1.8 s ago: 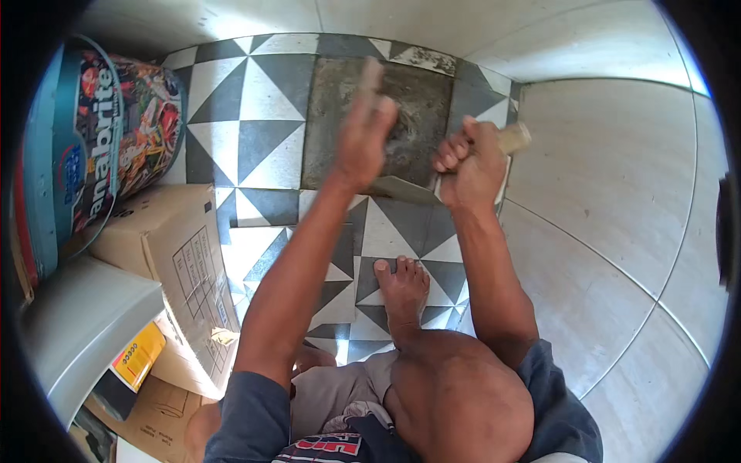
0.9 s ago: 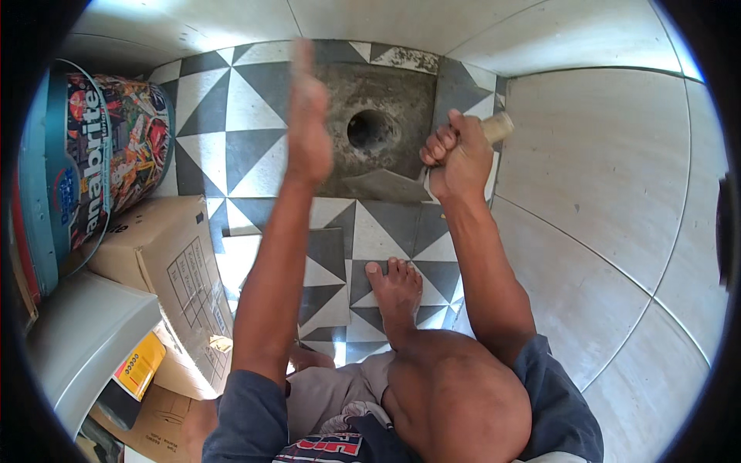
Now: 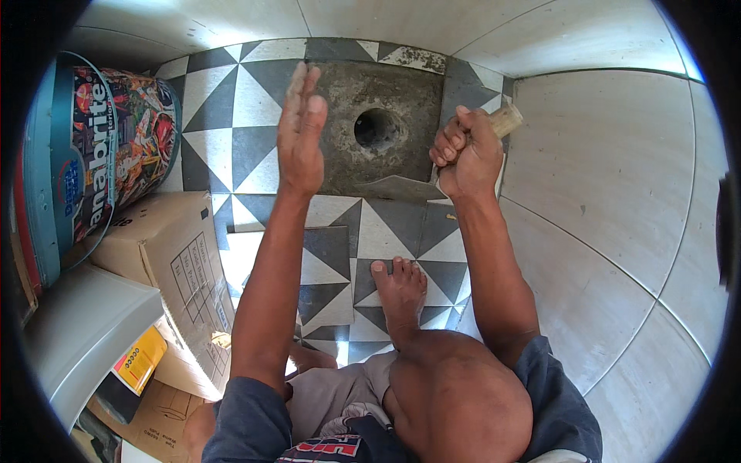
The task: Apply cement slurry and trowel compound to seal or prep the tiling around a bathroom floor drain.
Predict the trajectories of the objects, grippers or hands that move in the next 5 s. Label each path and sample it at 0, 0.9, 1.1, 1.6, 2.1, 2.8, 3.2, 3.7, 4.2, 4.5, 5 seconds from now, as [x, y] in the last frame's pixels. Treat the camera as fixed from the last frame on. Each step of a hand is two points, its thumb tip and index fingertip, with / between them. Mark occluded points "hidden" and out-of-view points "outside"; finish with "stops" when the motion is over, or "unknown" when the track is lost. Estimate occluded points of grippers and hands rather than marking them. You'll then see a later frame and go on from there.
left hand: [312, 99]/[300, 66] [312, 107]/[298, 68] [331, 114]/[318, 80] [317, 98]/[312, 67] [340, 128]/[344, 101] [313, 117]/[308, 85] [352, 130]/[355, 97] [269, 118]/[276, 84] [312, 110]/[311, 78] [264, 98]/[271, 68] [393, 111]/[384, 70]
right hand: [465, 106]/[469, 135] [463, 108]/[462, 132] [453, 109]/[453, 119] [474, 111]/[476, 135] [450, 108]/[461, 127] [448, 104]/[456, 123] [431, 108]/[442, 127] [441, 103]/[448, 120] [446, 106]/[455, 122] [455, 107]/[457, 127] [485, 133]/[482, 155]

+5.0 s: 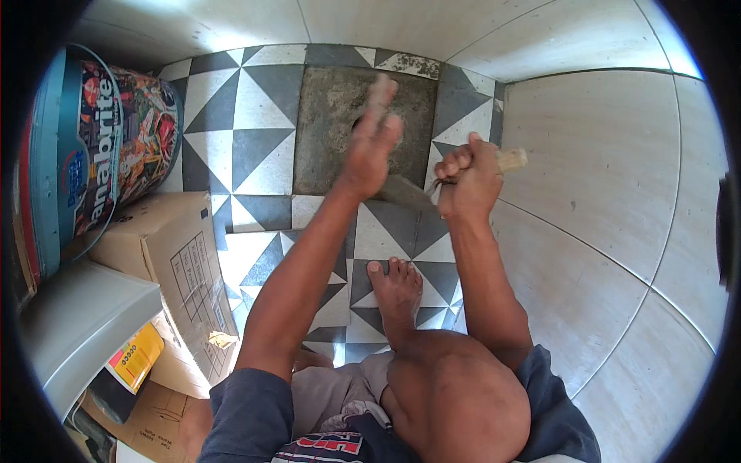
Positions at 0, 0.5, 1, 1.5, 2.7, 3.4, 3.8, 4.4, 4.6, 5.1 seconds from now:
wooden-handled metal trowel: [412, 194] [405, 190] [420, 187] [420, 191] [426, 189] [408, 191] [401, 186] [428, 203] [427, 193] [432, 194]
left hand: [385, 112]/[377, 72] [384, 126]/[371, 94] [339, 89]/[325, 55] [366, 100]/[358, 73] [394, 116]/[377, 83] [383, 117]/[351, 84] [305, 92]/[281, 72] [407, 127]/[392, 97] [390, 115]/[379, 89] [409, 119]/[395, 82]
right hand: [475, 133]/[472, 154] [456, 116]/[456, 123] [476, 116]/[479, 140] [485, 127]/[483, 143] [493, 126]/[492, 146] [460, 118]/[464, 139] [460, 114]/[463, 131] [485, 137]/[489, 155] [484, 127]/[488, 147] [490, 131]/[492, 149]

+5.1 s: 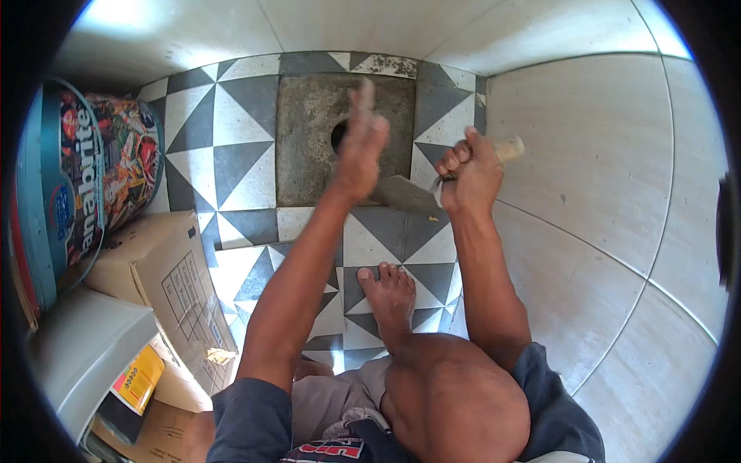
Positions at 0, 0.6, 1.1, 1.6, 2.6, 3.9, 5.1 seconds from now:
wooden-handled metal trowel: [413, 197] [411, 194] [399, 194] [416, 197] [410, 195] [394, 199] [408, 195]
left hand: [384, 122]/[369, 86] [354, 117]/[338, 82] [329, 115]/[318, 87] [377, 124]/[358, 90] [269, 92]/[256, 64] [324, 117]/[311, 88] [373, 123]/[356, 97]
right hand: [468, 127]/[472, 145] [471, 121]/[471, 138] [456, 119]/[458, 136] [471, 126]/[471, 148] [465, 122]/[468, 141] [448, 120]/[452, 144] [461, 117]/[464, 138]

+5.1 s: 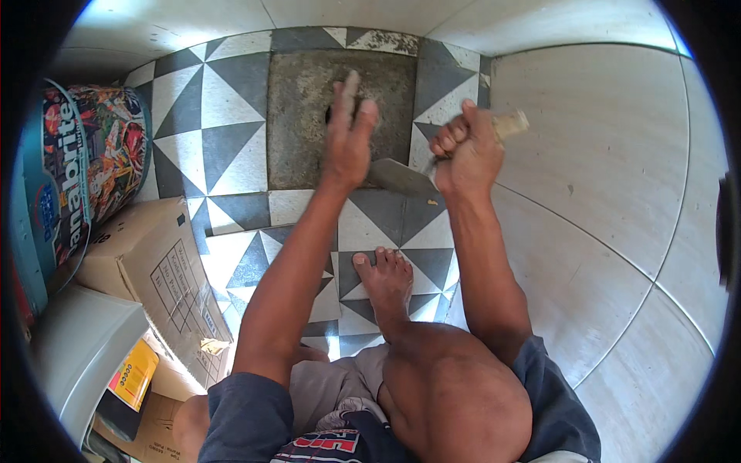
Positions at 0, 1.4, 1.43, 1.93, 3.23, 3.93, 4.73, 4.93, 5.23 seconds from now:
wooden-handled metal trowel: [412, 182] [402, 190] [401, 191] [407, 195] [408, 198] [410, 188] [388, 196] [396, 196] [405, 189]
left hand: [378, 106]/[361, 78] [274, 134]/[263, 110] [269, 131]/[259, 108] [308, 120]/[316, 97] [306, 173]/[312, 155] [386, 148]/[388, 130] [278, 167]/[285, 141] [260, 178]/[266, 157] [349, 186]/[342, 166]
right hand: [471, 103]/[473, 126] [447, 99]/[454, 122] [449, 104]/[457, 126] [468, 114]/[475, 135] [470, 137]/[477, 149] [429, 99]/[444, 115] [421, 123]/[439, 128] [431, 118]/[446, 124] [439, 110]/[453, 126]

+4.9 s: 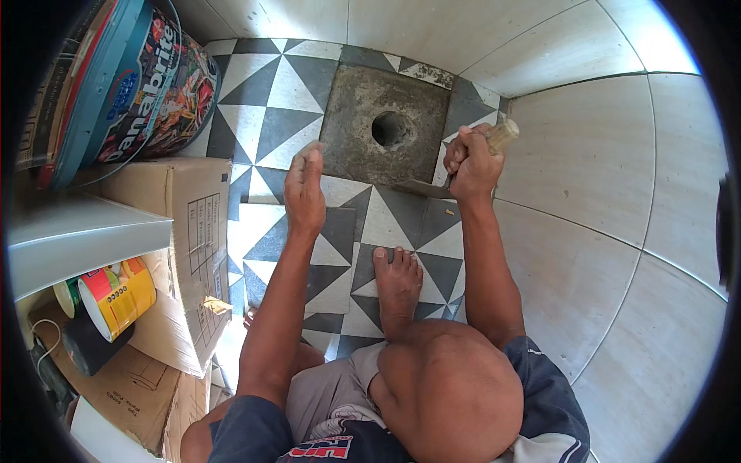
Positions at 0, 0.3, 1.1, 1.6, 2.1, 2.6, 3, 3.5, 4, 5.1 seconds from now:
wooden-handled metal trowel: [426, 189] [433, 185] [433, 187] [424, 200] [439, 173] [445, 169] [423, 176] [412, 176] [415, 192] [407, 170]
left hand: [314, 153]/[319, 143] [388, 177]/[381, 164] [373, 184]/[361, 162] [382, 183]/[371, 160] [346, 179]/[337, 160] [364, 196]/[354, 178] [349, 185]/[341, 172] [324, 172]/[320, 161] [318, 174]/[314, 163] [349, 186]/[341, 173]
right hand: [461, 128]/[472, 135] [468, 124]/[476, 139] [480, 137]/[485, 148] [459, 156]/[469, 164] [503, 125]/[503, 127] [446, 132]/[468, 137] [405, 148]/[428, 143] [396, 136]/[412, 137] [394, 158]/[410, 157] [379, 86]/[396, 96]

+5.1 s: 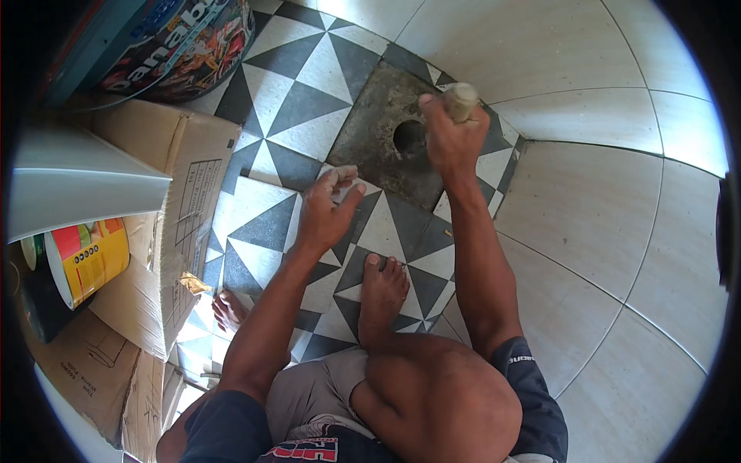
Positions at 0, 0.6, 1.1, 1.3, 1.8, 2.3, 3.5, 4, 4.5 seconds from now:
wooden-handled metal trowel: [428, 185] [434, 192] [428, 186] [430, 172] [418, 175] [432, 147] [407, 132] [447, 161] [406, 193]
left hand: [359, 186]/[352, 170] [366, 195]/[360, 179] [354, 193]/[349, 180] [349, 192]/[342, 179] [347, 198]/[341, 184] [354, 196]/[348, 182] [317, 132]/[302, 114] [320, 131]/[304, 112] [374, 170]/[388, 180]
right hand: [426, 96]/[436, 110] [481, 116]/[465, 142] [471, 101]/[462, 125] [476, 79]/[469, 107] [471, 86]/[456, 111] [486, 66]/[469, 90] [466, 64]/[450, 94] [499, 133]/[485, 146] [446, 236]/[430, 209]

